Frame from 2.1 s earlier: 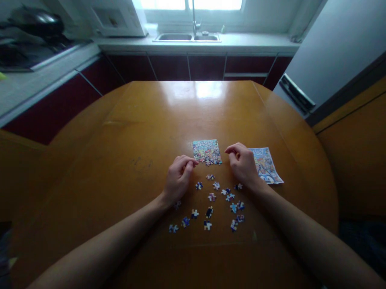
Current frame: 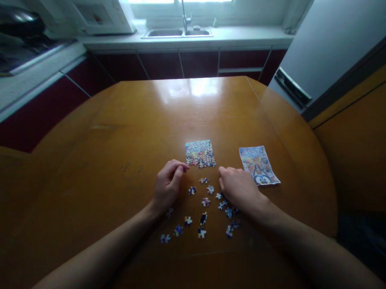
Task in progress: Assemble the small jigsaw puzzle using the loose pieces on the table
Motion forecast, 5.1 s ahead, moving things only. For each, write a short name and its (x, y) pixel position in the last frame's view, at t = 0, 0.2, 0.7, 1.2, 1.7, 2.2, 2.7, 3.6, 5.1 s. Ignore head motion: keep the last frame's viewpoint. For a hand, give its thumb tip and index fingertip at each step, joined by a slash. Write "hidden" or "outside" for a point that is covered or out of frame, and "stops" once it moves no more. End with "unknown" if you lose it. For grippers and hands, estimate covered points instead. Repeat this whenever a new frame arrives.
small jigsaw piece: (204, 181) (204, 181) (204, 181) (204, 181) (204, 181) (204, 181) (204, 181) (204, 181) (200, 172)
left hand: (182, 167)/(188, 171) (182, 167)/(188, 171) (182, 166)/(188, 171) (182, 167)/(188, 171) (182, 166)/(188, 171) (182, 166)/(188, 171) (182, 166)/(187, 171) (182, 166)/(188, 171) (196, 176)/(197, 171)
right hand: (224, 176)/(223, 180) (224, 177)/(223, 180) (224, 177)/(223, 180) (224, 176)/(223, 180) (225, 176)/(223, 180) (225, 176)/(223, 180) (225, 176)/(224, 180) (217, 177)/(216, 180) (208, 169)/(206, 172)

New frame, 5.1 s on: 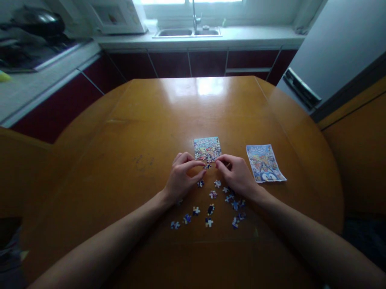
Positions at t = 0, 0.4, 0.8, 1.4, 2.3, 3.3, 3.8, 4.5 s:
left hand: (205, 170)/(205, 165) (202, 163)/(203, 159) (202, 164)/(204, 157) (203, 164)/(205, 162) (196, 163)/(203, 161) (194, 163)/(200, 161) (197, 163)/(204, 161) (189, 163)/(198, 155)
right hand: (217, 163)/(214, 167) (221, 156)/(219, 160) (221, 155)/(219, 160) (221, 156)/(219, 160) (221, 156)/(218, 160) (222, 159)/(213, 160) (216, 164)/(207, 161) (220, 159)/(210, 158)

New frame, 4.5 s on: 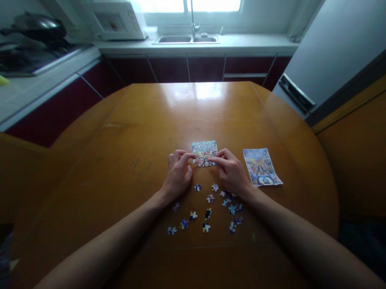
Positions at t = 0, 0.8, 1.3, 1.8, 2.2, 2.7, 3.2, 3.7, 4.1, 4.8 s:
small jigsaw piece: (215, 188) (215, 188) (215, 188) (215, 188) (215, 188) (215, 188) (215, 188) (215, 188) (215, 188) (208, 174)
left hand: (187, 167)/(196, 159) (189, 169)/(200, 164) (184, 162)/(189, 157) (182, 162)/(189, 155) (181, 162)/(187, 155) (183, 162)/(188, 157) (184, 161)/(189, 160) (184, 162)/(189, 161) (184, 162)/(190, 161) (205, 178)/(201, 170)
right hand: (218, 163)/(208, 161) (217, 171)/(215, 177) (220, 171)/(218, 177) (223, 170)/(221, 177) (231, 163)/(225, 167) (230, 166)/(226, 173) (229, 166)/(226, 172) (228, 167)/(226, 173) (220, 187)/(215, 192) (208, 174)/(208, 172)

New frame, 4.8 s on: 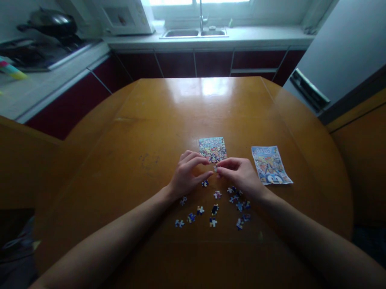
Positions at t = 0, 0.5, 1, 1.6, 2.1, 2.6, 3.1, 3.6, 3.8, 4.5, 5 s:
small jigsaw piece: (216, 169) (215, 170) (216, 171) (204, 162) stops
left hand: (213, 173)/(209, 166) (212, 172)/(212, 167) (213, 175)/(214, 173) (203, 164)/(205, 162) (201, 164)/(204, 162) (200, 163)/(205, 161) (198, 162)/(204, 161) (193, 161)/(201, 157) (197, 162)/(205, 161) (203, 166)/(211, 162) (194, 160)/(202, 154)
right hand: (216, 169)/(216, 167) (217, 169)/(217, 169) (216, 170)/(217, 172) (225, 158)/(224, 163) (224, 158)/(224, 163) (225, 158)/(224, 163) (225, 158)/(224, 163) (228, 158)/(223, 156) (226, 163)/(217, 157) (221, 165)/(215, 161) (236, 158)/(228, 153)

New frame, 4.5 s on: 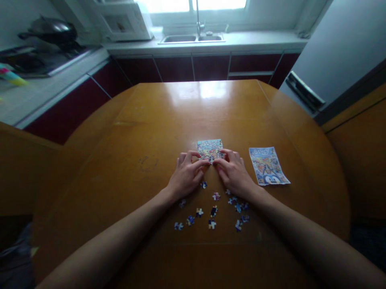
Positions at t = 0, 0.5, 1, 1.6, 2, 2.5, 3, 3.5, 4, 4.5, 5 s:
left hand: (201, 168)/(209, 164) (193, 162)/(200, 156) (195, 163)/(201, 158) (197, 163)/(203, 159) (199, 164)/(205, 161) (198, 165)/(205, 162) (203, 168)/(208, 160) (198, 159)/(202, 158) (195, 159)/(200, 158) (195, 159)/(200, 158) (192, 160)/(199, 158)
right hand: (219, 167)/(214, 163) (234, 160)/(226, 155) (232, 160)/(226, 158) (231, 161)/(226, 157) (233, 159)/(226, 157) (235, 159)/(227, 157) (231, 159)/(223, 160) (236, 157)/(228, 157) (236, 168)/(232, 171) (233, 178)/(235, 180) (227, 175)/(228, 179)

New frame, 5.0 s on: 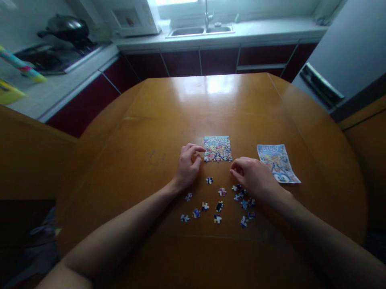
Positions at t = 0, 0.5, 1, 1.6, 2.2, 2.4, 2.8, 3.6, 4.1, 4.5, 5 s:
small jigsaw piece: (189, 197) (189, 197) (204, 201) (219, 169) (219, 170) (233, 159) (229, 162) stops
left hand: (199, 155)/(205, 153) (196, 155)/(204, 152) (197, 156)/(204, 153) (214, 165)/(212, 160) (218, 172)/(218, 168) (216, 171)/(218, 166) (212, 165)/(215, 168) (211, 164)/(214, 168) stops
right hand: (233, 171)/(234, 175) (204, 208)/(198, 197) (207, 203)/(208, 202) (222, 168)/(222, 170) (221, 172)/(220, 170) (235, 162)/(234, 162) (232, 163)/(231, 163) (234, 163)/(232, 166) (234, 163)/(231, 166) stops

